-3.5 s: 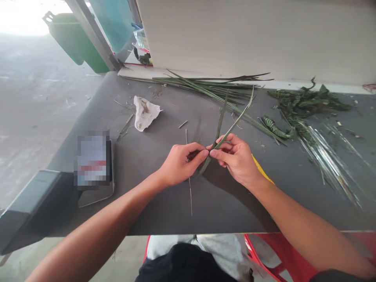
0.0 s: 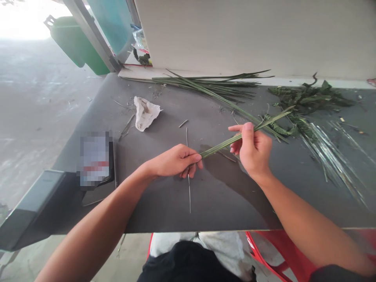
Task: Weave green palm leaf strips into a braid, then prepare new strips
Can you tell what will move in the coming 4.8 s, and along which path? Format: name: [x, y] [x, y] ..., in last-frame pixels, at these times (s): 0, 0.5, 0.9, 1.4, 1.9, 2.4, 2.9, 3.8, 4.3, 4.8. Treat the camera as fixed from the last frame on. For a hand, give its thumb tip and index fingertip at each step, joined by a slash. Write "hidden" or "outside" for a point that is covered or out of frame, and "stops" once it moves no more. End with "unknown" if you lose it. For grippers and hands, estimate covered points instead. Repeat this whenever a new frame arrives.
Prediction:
long green palm leaf strip: [229, 141] [229, 142] [228, 143] [222, 134] [225, 134] [229, 136] [230, 134] [232, 130] [231, 133] [230, 133]
left hand: [204, 159]/[199, 172] [203, 159]/[199, 173] [204, 162]/[198, 176] [204, 155]/[202, 169] [206, 158]/[204, 167] [208, 160]/[202, 162] [207, 154]/[198, 156] [204, 155]/[200, 154] [207, 159]/[206, 150] [206, 158]/[205, 150]
right hand: [244, 124]/[226, 132] [257, 119]/[234, 131] [252, 119]/[231, 131] [225, 132]/[218, 141] [222, 134]/[222, 147] [222, 137]/[220, 142] [230, 132]/[226, 135] [240, 122]/[237, 128] [234, 128]/[230, 132] [232, 129]/[227, 133]

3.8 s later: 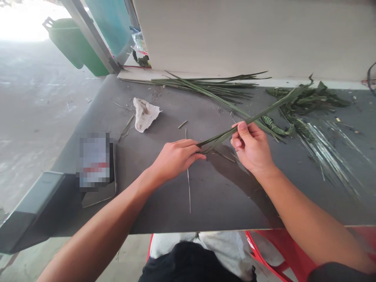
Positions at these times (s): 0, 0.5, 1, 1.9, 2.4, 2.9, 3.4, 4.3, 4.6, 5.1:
long green palm leaf strip: [231, 131] [230, 134] [229, 134] [222, 137] [217, 143] [216, 146] [217, 159] [212, 160] [228, 141] [265, 82]
crumpled white tissue: [145, 114] [145, 114] [145, 114] [147, 112] [148, 110] [166, 118] [185, 134] [165, 121] [155, 118] [176, 131]
left hand: [204, 155]/[200, 154] [207, 159]/[206, 150] [206, 158]/[205, 150] [144, 114]/[141, 109] [150, 118]/[149, 118] [162, 123]/[163, 121] [186, 136]/[181, 124] [167, 121]/[156, 115] [161, 120]/[149, 116] [177, 137]/[165, 126]
right hand: [239, 123]/[236, 129] [233, 128]/[229, 133] [231, 129]/[226, 134] [229, 130]/[223, 136] [226, 132]/[219, 138] [228, 131]/[217, 139] [221, 138]/[211, 147] [217, 143]/[211, 139] [243, 124]/[236, 126] [272, 33]/[271, 56]

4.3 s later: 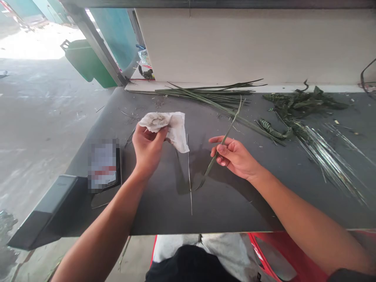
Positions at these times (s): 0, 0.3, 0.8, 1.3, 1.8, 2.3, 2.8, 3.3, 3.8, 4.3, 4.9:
long green palm leaf strip: [211, 163] [225, 144] [254, 92] [301, 59] [208, 142] [209, 156] [205, 153] [206, 153] [206, 151] stops
crumpled white tissue: [167, 128] [160, 125] [177, 135] [166, 123] [177, 139] [177, 142] [174, 138] [181, 138] [179, 140] [176, 134] [184, 131]
left hand: [169, 127]/[160, 123] [164, 127]/[154, 123] [178, 142]/[168, 132] [170, 126]/[160, 115] [177, 134]/[166, 127] [180, 131]/[169, 134] [172, 130]/[164, 131] [186, 135]/[175, 132] [184, 137]/[174, 132] [176, 129]/[168, 131] [180, 130]/[184, 132]
right hand: [216, 146]/[211, 143] [237, 128]/[233, 130] [255, 53]/[256, 71] [213, 11]/[214, 42] [161, 118]/[167, 121] [160, 124]/[167, 126] [190, 145]/[190, 141] [190, 146]/[190, 143] [190, 145]/[191, 143] [192, 140]/[194, 139] [187, 138]/[191, 135]

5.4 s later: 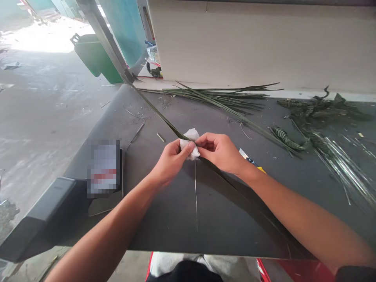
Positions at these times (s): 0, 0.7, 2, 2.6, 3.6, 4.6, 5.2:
long green palm leaf strip: [211, 163] [198, 150] [183, 141] [193, 160] [211, 185] [237, 209] [241, 212]
crumpled white tissue: [190, 144] [185, 141] [186, 142] [180, 142] [171, 136] [157, 130] [159, 131]
left hand: [198, 143]/[193, 151] [190, 136]/[190, 145] [198, 144]/[194, 146] [186, 138]/[184, 139] [172, 133]/[171, 133] [158, 130]/[158, 125] [160, 123]/[159, 125]
right hand: [189, 152]/[194, 150] [192, 154]/[195, 158] [192, 155]/[197, 153] [195, 167]/[204, 161] [218, 192]/[224, 193] unknown

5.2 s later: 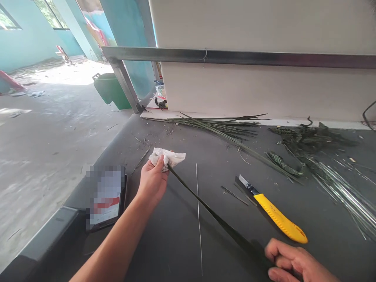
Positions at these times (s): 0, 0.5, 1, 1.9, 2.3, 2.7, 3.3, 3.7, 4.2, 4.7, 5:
long green palm leaf strip: [250, 248] [246, 246] [223, 200] [211, 194] [210, 195] [212, 208] [229, 234] [242, 245] [239, 240] [215, 203] [202, 189]
crumpled white tissue: [166, 158] [165, 156] [180, 163] [206, 182] [204, 182] [196, 174] [180, 162] [170, 156] [181, 164] [196, 174] [194, 172]
left hand: [168, 151]/[166, 153] [161, 150]/[162, 151] [176, 152]/[180, 157] [214, 186]/[211, 190] [212, 183]/[214, 186] [198, 172]/[200, 173] [179, 162]/[179, 161] [169, 157]/[169, 154] [181, 163]/[181, 162] [200, 173]/[201, 174] [197, 171]/[200, 172]

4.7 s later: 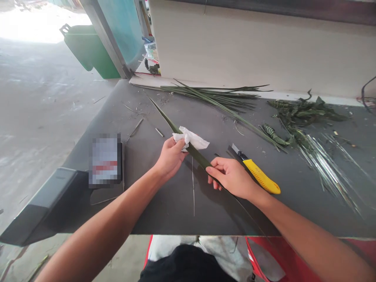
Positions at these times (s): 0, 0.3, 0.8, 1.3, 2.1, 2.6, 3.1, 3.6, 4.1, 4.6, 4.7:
long green palm leaf strip: [206, 164] [195, 153] [193, 152] [184, 137] [208, 75] [259, 56] [275, 59] [293, 51] [249, 125] [248, 157] [246, 160]
crumpled white tissue: [190, 139] [188, 138] [188, 137] [188, 135] [208, 158] [212, 172] [210, 180] [200, 157] [182, 128] [171, 109] [171, 109]
left hand: [193, 138]/[195, 140] [190, 136]/[193, 137] [189, 135]/[189, 134] [192, 134]/[189, 134] [213, 157]/[209, 161] [216, 169]/[214, 174] [214, 182]/[211, 187] [204, 157]/[204, 154] [183, 129]/[176, 127] [182, 108]/[175, 102] [183, 112]/[178, 103]
right hand: [204, 168]/[210, 176] [194, 158]/[199, 165] [175, 117]/[181, 124] [163, 111]/[166, 117] [208, 37]/[206, 43] [279, 2]/[273, 7] [293, 23]/[295, 38] [300, 31]/[302, 32] [233, 105]/[234, 113] [220, 134]/[230, 140] [220, 135]/[228, 142]

